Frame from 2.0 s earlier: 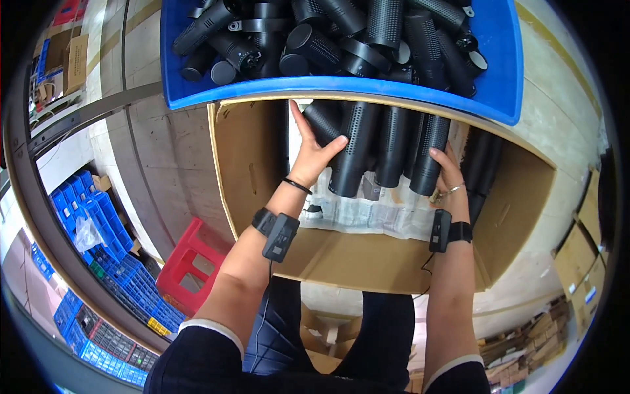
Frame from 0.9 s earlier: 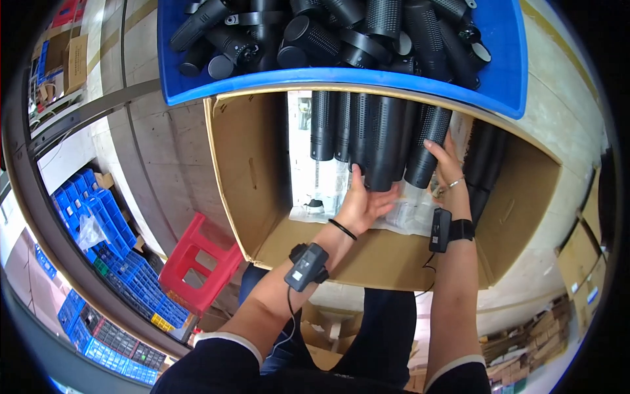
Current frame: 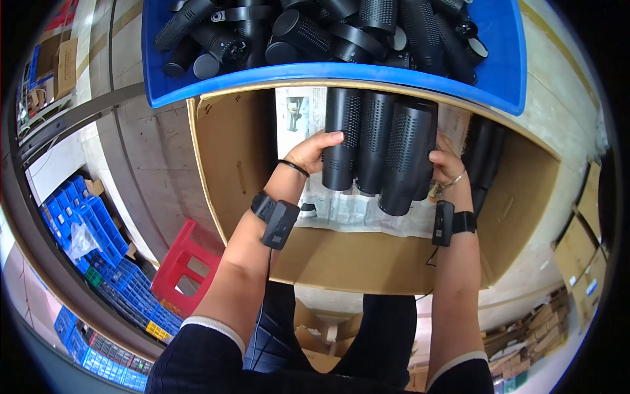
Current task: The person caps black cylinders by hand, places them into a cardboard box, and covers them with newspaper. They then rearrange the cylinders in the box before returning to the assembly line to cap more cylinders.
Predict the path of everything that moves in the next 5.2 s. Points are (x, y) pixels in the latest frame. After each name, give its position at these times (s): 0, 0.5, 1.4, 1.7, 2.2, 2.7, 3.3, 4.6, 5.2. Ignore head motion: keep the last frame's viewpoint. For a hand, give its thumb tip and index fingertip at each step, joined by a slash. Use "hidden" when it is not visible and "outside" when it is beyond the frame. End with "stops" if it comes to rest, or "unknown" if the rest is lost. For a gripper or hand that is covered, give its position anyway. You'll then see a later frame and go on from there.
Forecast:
bunch of black cylinders: (380, 148) (373, 186) outside outside (121, 388) (124, 372) hidden hidden hidden
black cylinder: hidden hidden hidden hidden hidden (120, 369) outside outside outside
black cylinder: hidden hidden hidden hidden hidden (164, 363) hidden outside outside
left hand: (338, 135)/(351, 136) (331, 175)/(351, 175) outside outside outside/(136, 388) (150, 383)/(158, 379) outside outside outside
right hand: (431, 156)/(414, 125) (422, 201)/(418, 143) unknown

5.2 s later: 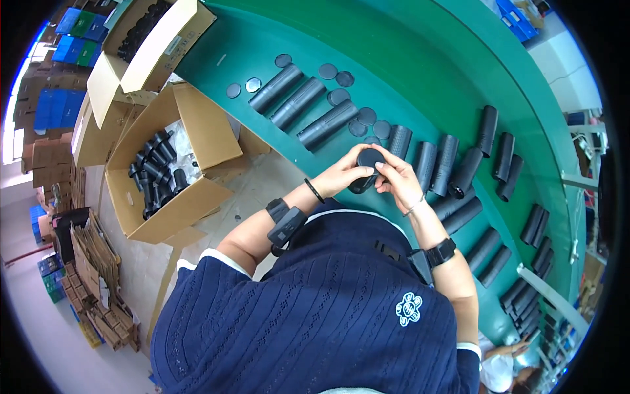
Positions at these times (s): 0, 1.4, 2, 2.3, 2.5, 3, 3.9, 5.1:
round black cap: (369, 159) (373, 182) (372, 181) (373, 181) (372, 182) (370, 182) (378, 174) (358, 142)
left hand: (371, 170)/(376, 150) (367, 202)/(366, 181) (367, 200)/(364, 177) (367, 201)/(364, 177) (367, 202)/(364, 180) (365, 200)/(362, 178) (364, 195)/(360, 172) (362, 183)/(371, 153)
right hand: (377, 165)/(374, 147) (378, 190)/(373, 177) (379, 187)/(373, 171) (379, 190)/(372, 171) (381, 191)/(372, 174) (380, 185)/(372, 172) (382, 170)/(375, 162) (421, 144)/(398, 127)

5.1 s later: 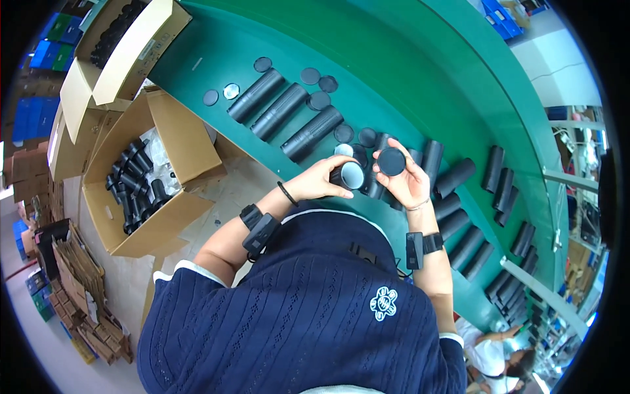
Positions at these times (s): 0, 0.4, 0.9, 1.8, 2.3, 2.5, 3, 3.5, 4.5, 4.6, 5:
black cylinder: (346, 176) (348, 189) (339, 187) (338, 187) (340, 192) (335, 184) (345, 182) (352, 196) (495, 151) (496, 158) (509, 186)
black cylinder: (376, 167) (376, 167) (376, 167) (376, 167) (376, 167) (376, 167) (376, 167) (376, 167) (376, 166) (377, 170) (388, 192)
round black cap: (391, 162) (365, 179) (363, 173) (359, 177) (356, 183) (350, 178) (342, 171) (322, 150) hidden hidden hidden
left hand: (350, 197)/(358, 165) (357, 199)/(362, 164) (359, 196)/(364, 163) (363, 192)/(361, 165) (356, 191)/(357, 161) (353, 191)/(352, 155) (349, 188)/(347, 145) (327, 139)/(348, 150) (390, 159)/(372, 132) (389, 166)/(376, 133) (387, 209)/(397, 180)
right hand: (411, 159)/(387, 139) (369, 193)/(365, 161) (366, 190)/(364, 161) (367, 192)/(362, 166) (355, 184)/(351, 169) (352, 178)/(346, 166) (356, 166)/(346, 157) (363, 195)/(358, 168) (490, 163)/(489, 162) (490, 163)/(494, 167) (454, 171)/(449, 168)

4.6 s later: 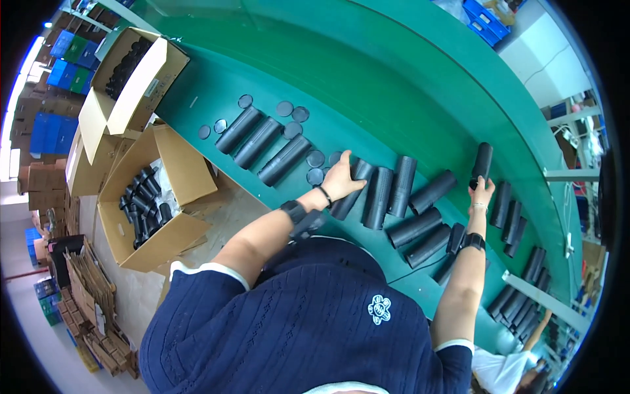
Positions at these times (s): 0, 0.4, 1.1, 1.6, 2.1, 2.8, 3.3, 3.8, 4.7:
black cylinder: (481, 165) (475, 189) stops
black cylinder: (350, 189) (354, 209) (358, 217) (360, 214) (358, 215) (340, 217) (315, 201) (301, 195) (329, 206)
round black cap: (319, 175) (319, 175) (319, 175) (319, 175) (319, 175) (319, 175) (319, 175) (322, 182) (337, 206)
left hand: (364, 185)/(351, 154) (354, 226)/(365, 197) (360, 236)/(362, 201) (363, 232)/(362, 200) (357, 230)/(359, 205) (336, 231)/(338, 207) (318, 218)/(319, 188) (305, 209)/(313, 183) (332, 224)/(344, 194)
right hand: (480, 173)/(486, 177) (430, 184)/(426, 182) (369, 220)/(374, 209) (366, 227)/(369, 201) (367, 222)/(367, 202) (349, 223)/(342, 206) (348, 180)/(346, 174) (328, 180)/(328, 176) (342, 223)/(336, 194)

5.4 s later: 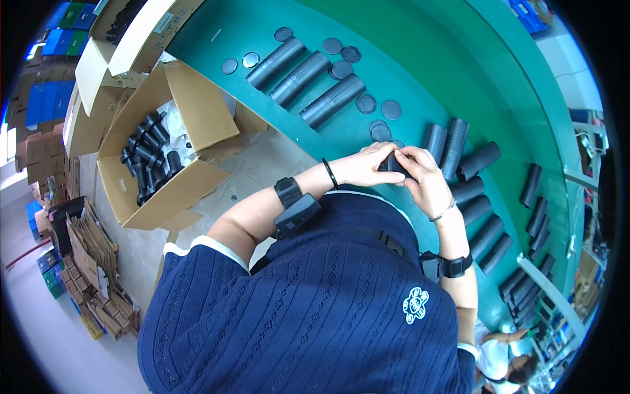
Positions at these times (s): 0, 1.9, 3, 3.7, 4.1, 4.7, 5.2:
black cylinder: (392, 164) (394, 163) (518, 177) (558, 216) stops
black cylinder: (434, 144) (434, 144) (441, 169) (459, 194) (464, 180) (501, 173) (519, 167)
black cylinder: (454, 148) (454, 148) (454, 148) (454, 148) (454, 148) (451, 150) (443, 160)
left hand: (401, 181)/(401, 152) (398, 184)/(400, 143) (438, 167)/(435, 132) (435, 207)/(447, 176) (445, 191)/(446, 164) (466, 135)/(448, 116) (448, 181)/(458, 154)
right hand: (402, 185)/(398, 156) (397, 169)/(391, 155) (505, 182)/(515, 183) (448, 183)/(448, 179) (452, 169)/(447, 162) (467, 190)/(481, 175) (500, 174)/(512, 173)

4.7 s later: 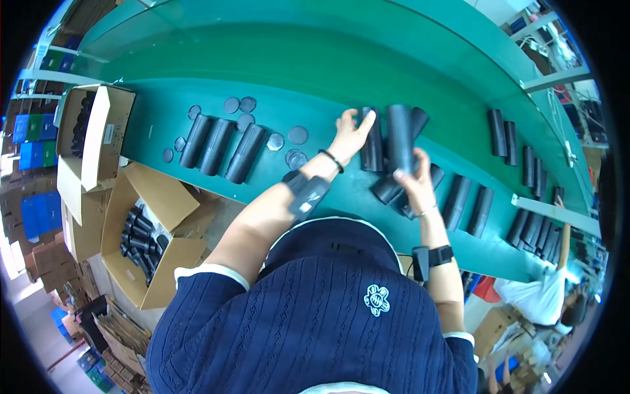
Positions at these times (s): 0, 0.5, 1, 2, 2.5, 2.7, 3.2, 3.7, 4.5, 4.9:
black cylinder: (400, 140) (452, 113) (448, 124) stops
black cylinder: (371, 140) (364, 155) (369, 183) (371, 172) (371, 176) (371, 177) (357, 188) (355, 190) (354, 192) (342, 201)
left hand: (372, 119)/(352, 111) (371, 173)/(372, 142) (371, 194)/(374, 168) (376, 187)/(368, 153) (373, 189)/(368, 158) (370, 192)/(367, 159) (359, 206)/(357, 173) (357, 205)/(355, 174) (354, 210)/(350, 182) (336, 221)/(329, 193)
right hand: (397, 171)/(411, 147) (446, 131)/(458, 122) (378, 172)/(377, 168) (373, 189)/(378, 155) (369, 191)/(373, 158) (370, 189)/(372, 159) (355, 207)/(360, 168) (358, 206)/(358, 170) (364, 202)/(355, 176) (351, 203)/(339, 185)

